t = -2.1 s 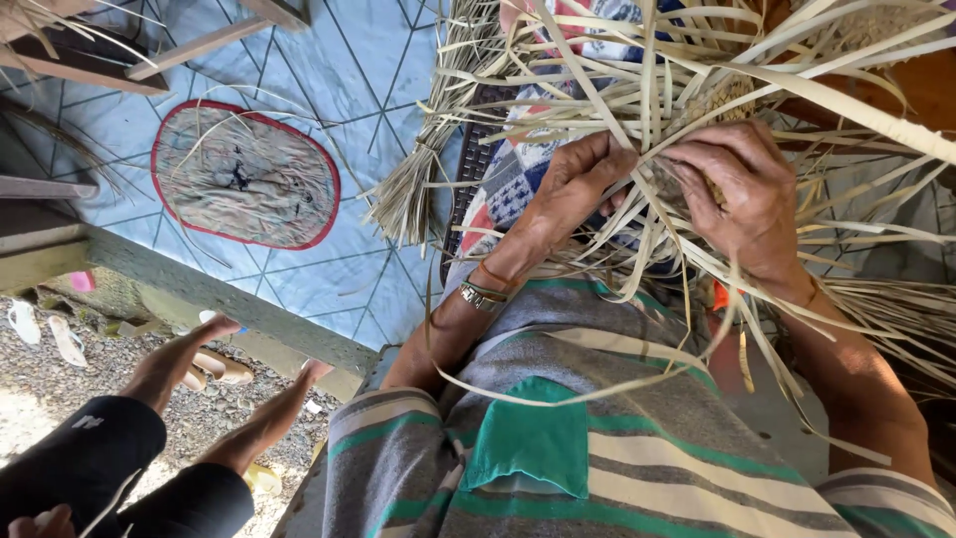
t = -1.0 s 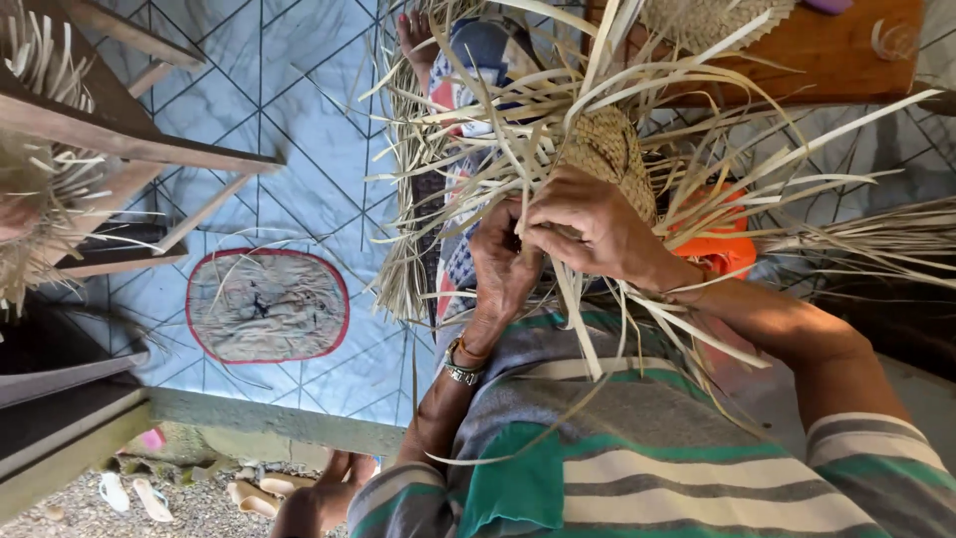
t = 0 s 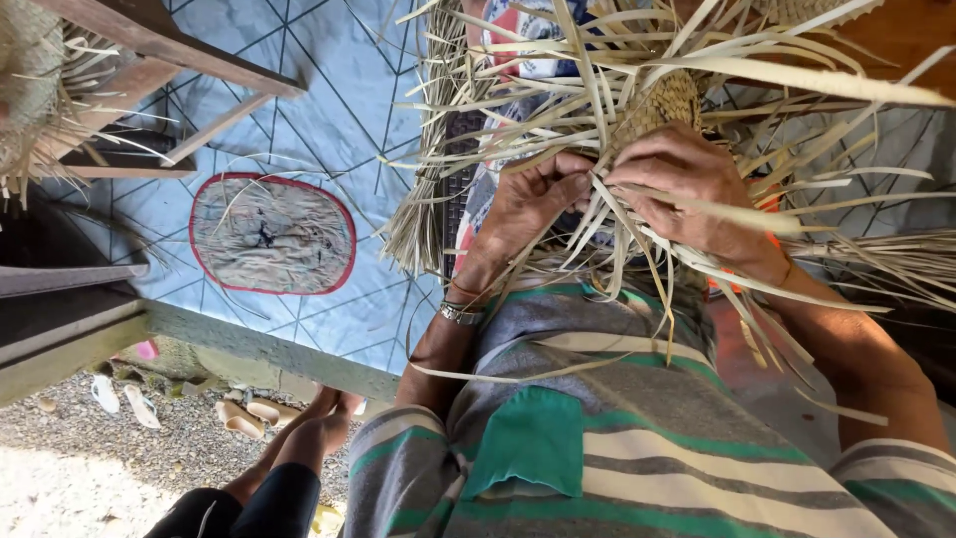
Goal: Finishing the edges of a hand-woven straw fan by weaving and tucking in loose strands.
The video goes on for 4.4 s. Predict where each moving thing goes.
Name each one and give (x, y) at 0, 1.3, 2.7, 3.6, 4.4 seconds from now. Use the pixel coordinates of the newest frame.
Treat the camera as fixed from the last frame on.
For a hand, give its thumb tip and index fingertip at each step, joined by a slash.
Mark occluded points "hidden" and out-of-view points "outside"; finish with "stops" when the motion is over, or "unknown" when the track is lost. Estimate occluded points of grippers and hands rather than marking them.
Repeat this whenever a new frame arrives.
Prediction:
unfinished woven straw fan with loose strands: (651, 120) (671, 114) (665, 88) (614, 74) (602, 78)
left hand: (588, 179)/(599, 170) (578, 180)/(586, 176) (565, 169)/(570, 163) (537, 150)/(536, 164) (531, 158)/(539, 149)
right hand: (623, 188)/(613, 177) (614, 184)/(603, 178) (612, 155)/(600, 146) (572, 114)/(584, 131) (571, 144)/(553, 132)

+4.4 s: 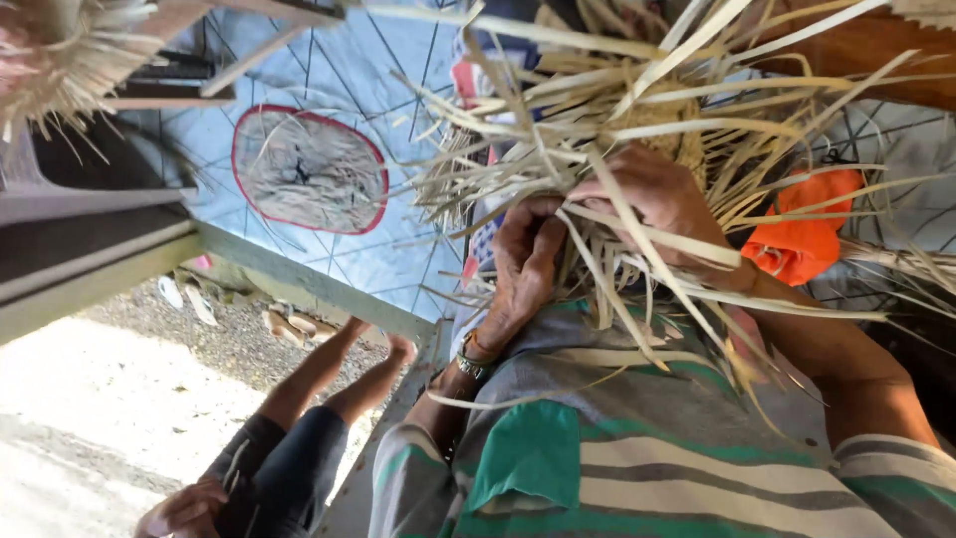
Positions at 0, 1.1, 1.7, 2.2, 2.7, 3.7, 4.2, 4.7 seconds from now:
unfinished woven straw fan with loose strands: (642, 138) (648, 155) (652, 156) (653, 168) (651, 165) (691, 158) (706, 143) (673, 146)
left hand: (552, 211)/(563, 199) (567, 221)/(570, 215) (566, 202)/(576, 220) (585, 217)/(582, 212) (599, 229)/(595, 217) (585, 192)/(590, 228) (603, 190)/(594, 224) (601, 198)/(589, 225)
right hand: (594, 209)/(579, 191) (581, 213)/(568, 205) (605, 236)/(610, 231) (620, 235)/(625, 228) (598, 226)/(591, 232) (628, 229)/(622, 227) (652, 218)/(643, 212) (619, 214)/(609, 193)

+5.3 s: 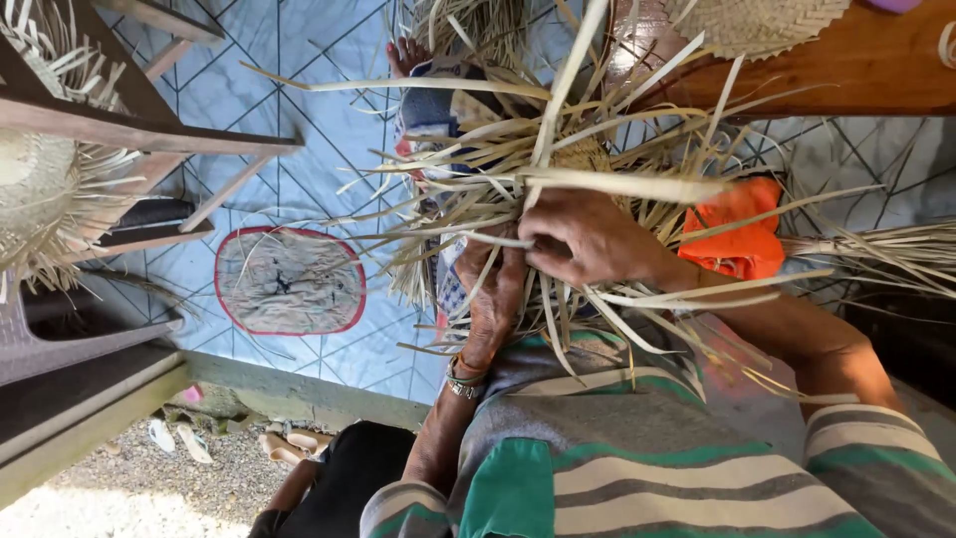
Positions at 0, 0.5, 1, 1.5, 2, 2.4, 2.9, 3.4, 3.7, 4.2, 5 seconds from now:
unfinished woven straw fan with loose strands: (568, 172) (565, 186) (572, 180) (550, 184) (548, 192) (543, 194) (540, 195) (542, 195) (542, 191) (544, 181) (569, 176)
left hand: (512, 231)/(518, 249) (521, 209)/(522, 232) (497, 244)/(505, 258) (487, 245)/(500, 260) (484, 251)/(496, 259) (483, 255)/(497, 263) (484, 256)/(493, 257) (482, 254)/(495, 258) (478, 251)/(490, 253) (498, 244)/(495, 266) (497, 240)/(507, 258)
right hand: (530, 263)/(526, 255) (542, 285)/(522, 259) (533, 241)/(518, 224) (525, 247)/(504, 227) (516, 266)/(497, 241) (503, 286)/(500, 257) (499, 261)/(500, 255) (502, 249)/(498, 250) (500, 238)/(502, 236) (508, 227)/(517, 224) (524, 247)/(522, 245)

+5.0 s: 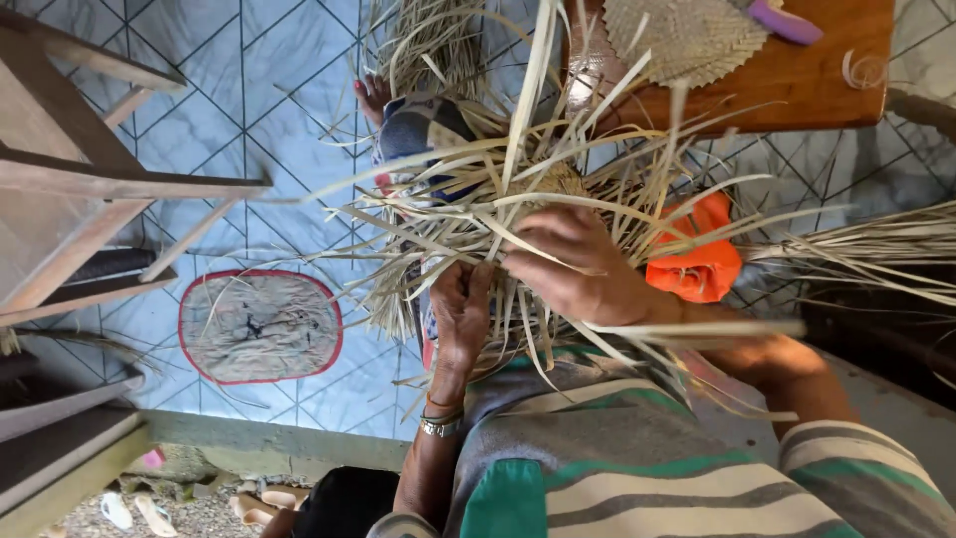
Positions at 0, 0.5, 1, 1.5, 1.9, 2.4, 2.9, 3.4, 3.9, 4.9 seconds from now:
unfinished woven straw fan with loose strands: (545, 197) (547, 216) (544, 211) (538, 211) (522, 212) (519, 214) (522, 215) (520, 213) (524, 211) (511, 218)
left hand: (480, 264)/(491, 280) (480, 262)/(490, 276) (478, 261)/(492, 272) (472, 262)/(486, 274) (474, 261)/(486, 277) (474, 270)/(489, 276) (461, 276)/(479, 275) (480, 276)/(482, 271) (474, 265)/(483, 280) (476, 270)/(473, 289)
right hand: (511, 267)/(509, 264) (500, 310)/(486, 310) (513, 286)/(484, 274) (500, 290)/(473, 272) (499, 275)/(485, 280) (484, 273)/(476, 263) (492, 275)/(480, 268) (497, 279)/(484, 267) (499, 281)/(495, 269) (490, 261)/(486, 263)

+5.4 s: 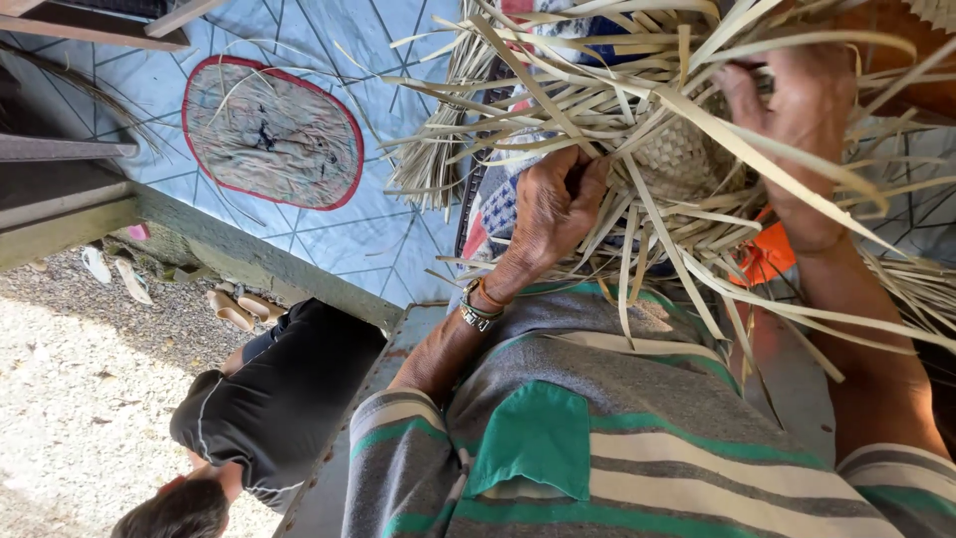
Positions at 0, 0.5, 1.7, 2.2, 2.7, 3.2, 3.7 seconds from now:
unfinished woven straw fan with loose strands: (675, 134) (689, 109) (740, 102) (711, 117) (704, 124) stops
left hand: (603, 163)/(590, 188) (603, 167)/(598, 174) (621, 155)/(625, 149) (626, 165)/(628, 168) (633, 178)/(622, 145) stops
right hand: (720, 59)/(751, 56) (666, 186)/(652, 162) (650, 207)/(660, 205) (648, 195)/(662, 175) (659, 202)/(659, 189) (656, 199)/(643, 199) (657, 200)/(639, 200)

